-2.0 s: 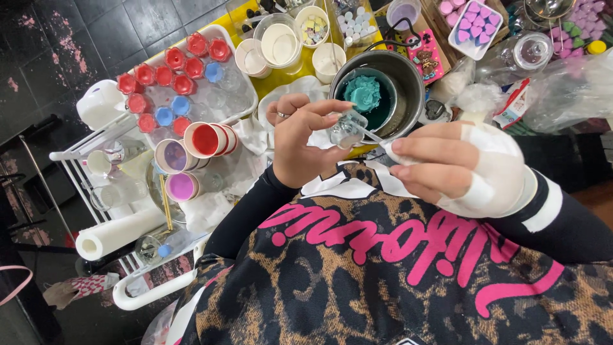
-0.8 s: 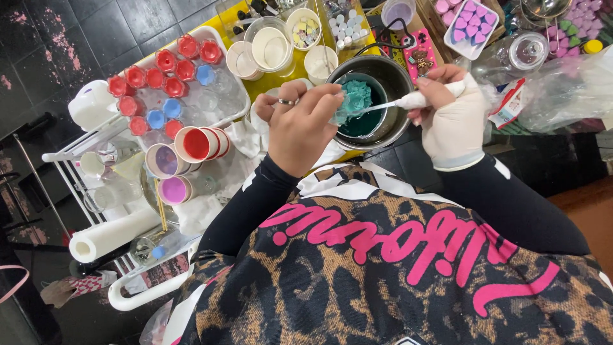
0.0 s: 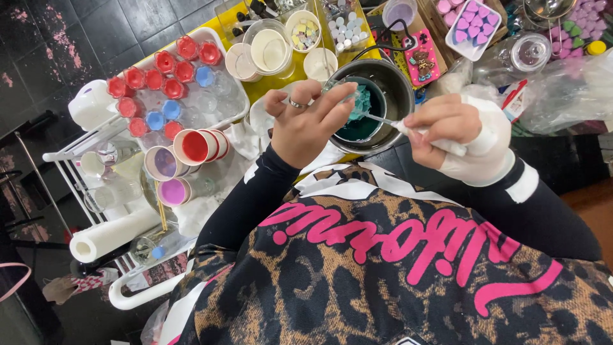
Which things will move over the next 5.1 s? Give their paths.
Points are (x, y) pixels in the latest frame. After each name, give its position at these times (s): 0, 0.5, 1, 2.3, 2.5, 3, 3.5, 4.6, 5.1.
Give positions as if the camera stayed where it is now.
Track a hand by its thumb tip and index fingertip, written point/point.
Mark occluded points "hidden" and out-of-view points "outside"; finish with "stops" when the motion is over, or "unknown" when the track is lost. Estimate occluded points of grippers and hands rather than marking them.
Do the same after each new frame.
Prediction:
metal spatula with white wrapped handle: (407, 128) (398, 129) (412, 137) (393, 154) (387, 157) (394, 150) (401, 147) (392, 156) (394, 151)
small clear plastic flower mold: (343, 100) (346, 99) (343, 101) (345, 129) (346, 127) (346, 126) (348, 124) (355, 120) (354, 119)
left hand: (337, 107)/(346, 105) (339, 107)/(350, 104) (336, 106)/(345, 105) (350, 135)/(331, 127) (345, 136)/(333, 127) (340, 138)/(340, 130) (344, 136)/(348, 127) (349, 123)/(359, 113) (349, 122)/(358, 113)
right hand: (407, 137)/(430, 132) (393, 136)/(408, 140) (413, 144)/(434, 144) (396, 167)/(415, 170) (388, 169)/(406, 175) (389, 155)/(413, 150) (401, 157)/(425, 156) (409, 189)/(400, 184) (406, 182)/(408, 178)

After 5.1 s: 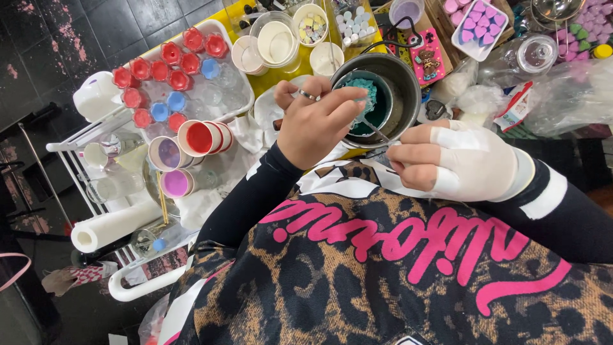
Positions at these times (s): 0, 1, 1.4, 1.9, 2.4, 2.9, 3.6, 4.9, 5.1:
metal spatula with white wrapped handle: (393, 145) (412, 140) (405, 140) (454, 103) (438, 98) (433, 96) (421, 132) (431, 132) (472, 123)
left hand: (349, 116)/(358, 106) (344, 119)/(360, 109) (345, 115)/(358, 109) (349, 119)/(352, 104) (342, 122)/(351, 106) (341, 122)/(349, 108) (342, 122)/(356, 107) (345, 123)/(351, 102) (355, 133)/(349, 100)
right hand: (404, 175)/(406, 171) (413, 153)/(437, 155) (404, 159)/(424, 160) (476, 84)/(499, 91) (463, 78)/(482, 81) (454, 77)/(471, 77) (429, 135)/(461, 127) (440, 138)/(477, 131) (505, 113)/(544, 110)

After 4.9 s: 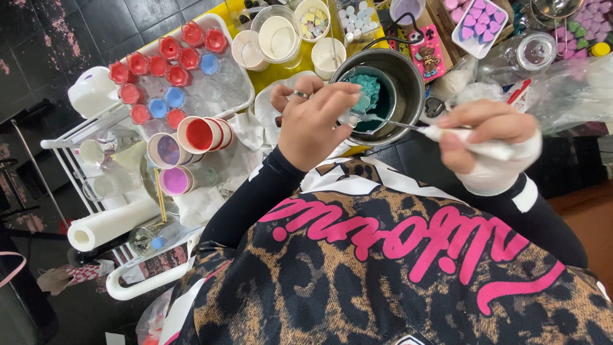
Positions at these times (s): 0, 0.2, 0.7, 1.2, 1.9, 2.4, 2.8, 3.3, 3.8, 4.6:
metal spatula with white wrapped handle: (433, 132) (474, 124) (441, 118) (441, 116) (431, 134) (429, 136) (429, 133) (430, 133) (434, 130) (433, 135)
small clear plastic flower mold: (351, 109) (351, 111) (355, 133) (354, 131) (355, 127) stops
left hand: (346, 122)/(353, 101) (356, 132)/(351, 99) (357, 156)/(354, 118) (355, 153)/(353, 117) (360, 148)/(355, 114) (358, 147)/(353, 114) (356, 144)/(355, 114) (358, 145)/(356, 115) (356, 144)/(357, 112) (350, 140)/(353, 108)
right hand: (442, 138)/(479, 131) (507, 113)/(546, 110) (455, 112)/(493, 99) (460, 105)/(493, 101) (436, 131)/(468, 132) (437, 133)/(468, 133) (439, 123)/(472, 121) (442, 127)/(477, 123) (439, 122)/(473, 126) (436, 133)/(472, 132)

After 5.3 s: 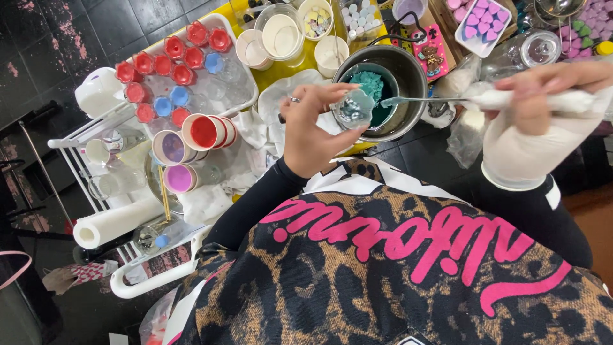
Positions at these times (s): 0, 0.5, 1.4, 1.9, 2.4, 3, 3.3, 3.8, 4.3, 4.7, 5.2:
metal spatula with white wrapped handle: (484, 99) (476, 125) (421, 167) (401, 147) (390, 144) (391, 142) (386, 161) (383, 151) (398, 166) (386, 171) (463, 126)
small clear plastic flower mold: (352, 109) (343, 129) (339, 128) (342, 121) (337, 120) (340, 125) (335, 127) (338, 128) (332, 131) (330, 130) (239, 101)
left hand: (361, 129)/(341, 102) (357, 142)/(327, 123) (353, 130)/(317, 137) (364, 132)/(321, 118) (357, 128)/(317, 119) (358, 137)/(322, 120) (353, 140)/(319, 120) (352, 139)/(320, 126) (344, 139)/(316, 130) (341, 140)/(322, 129) (262, 113)/(232, 77)
right hand: (531, 88)/(552, 93) (532, 120)/(542, 112) (435, 173)/(459, 166) (395, 160)/(420, 154) (392, 147)/(423, 143) (386, 146)/(413, 144) (384, 171)/(406, 165) (375, 159)/(395, 158) (399, 181)/(422, 174) (382, 194)/(393, 187) (483, 131)/(511, 130)

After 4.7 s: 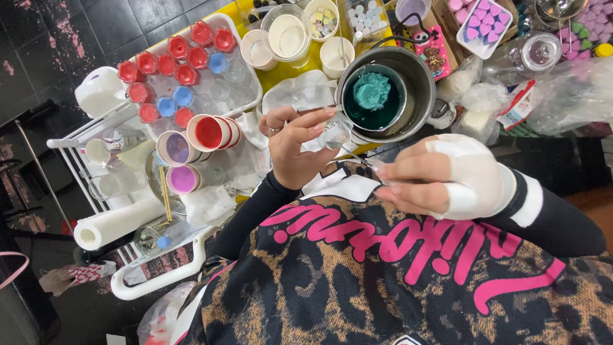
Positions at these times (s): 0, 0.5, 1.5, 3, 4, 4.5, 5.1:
metal spatula with white wrapped handle: (385, 172) (460, 128) (454, 110) (471, 64) (443, 92) (464, 99) (452, 90)
small clear plastic flower mold: (329, 131) (239, 102) (214, 89) hidden hidden hidden hidden
small clear plastic flower mold: hidden hidden hidden hidden (285, 153) (299, 152) (314, 150)
left hand: (340, 141)/(321, 130) (262, 114)/(231, 78) (216, 106)/(219, 82) (248, 172)/(221, 162) (302, 154)/(275, 144) (315, 154)/(289, 139) (330, 159)/(308, 134)
right hand: (381, 194)/(392, 187) (480, 133)/(507, 132) (481, 114)/(495, 121) (507, 59)/(491, 62) (437, 103)/(448, 92) (454, 101)/(471, 91) (448, 91)/(460, 85)

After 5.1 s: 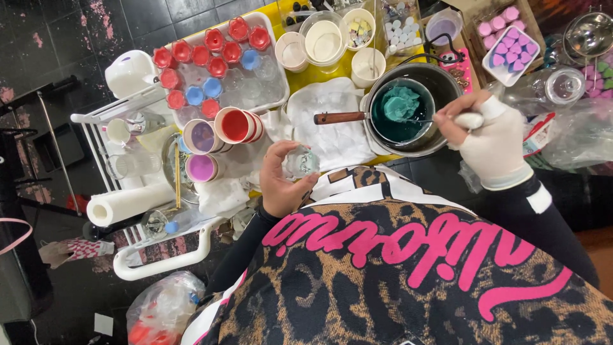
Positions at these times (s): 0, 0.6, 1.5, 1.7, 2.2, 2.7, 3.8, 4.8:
metal spatula with white wrapped handle: (443, 121) (441, 120) (459, 127) (466, 125) (454, 112) (467, 106) (455, 117) (482, 111)
right hand: (439, 121)/(451, 117) (445, 121)/(462, 104) (468, 135)/(487, 129) (479, 134)/(498, 128) (466, 101)/(488, 98) (479, 89)/(498, 92) (471, 112)/(491, 108) (503, 89)/(523, 90)

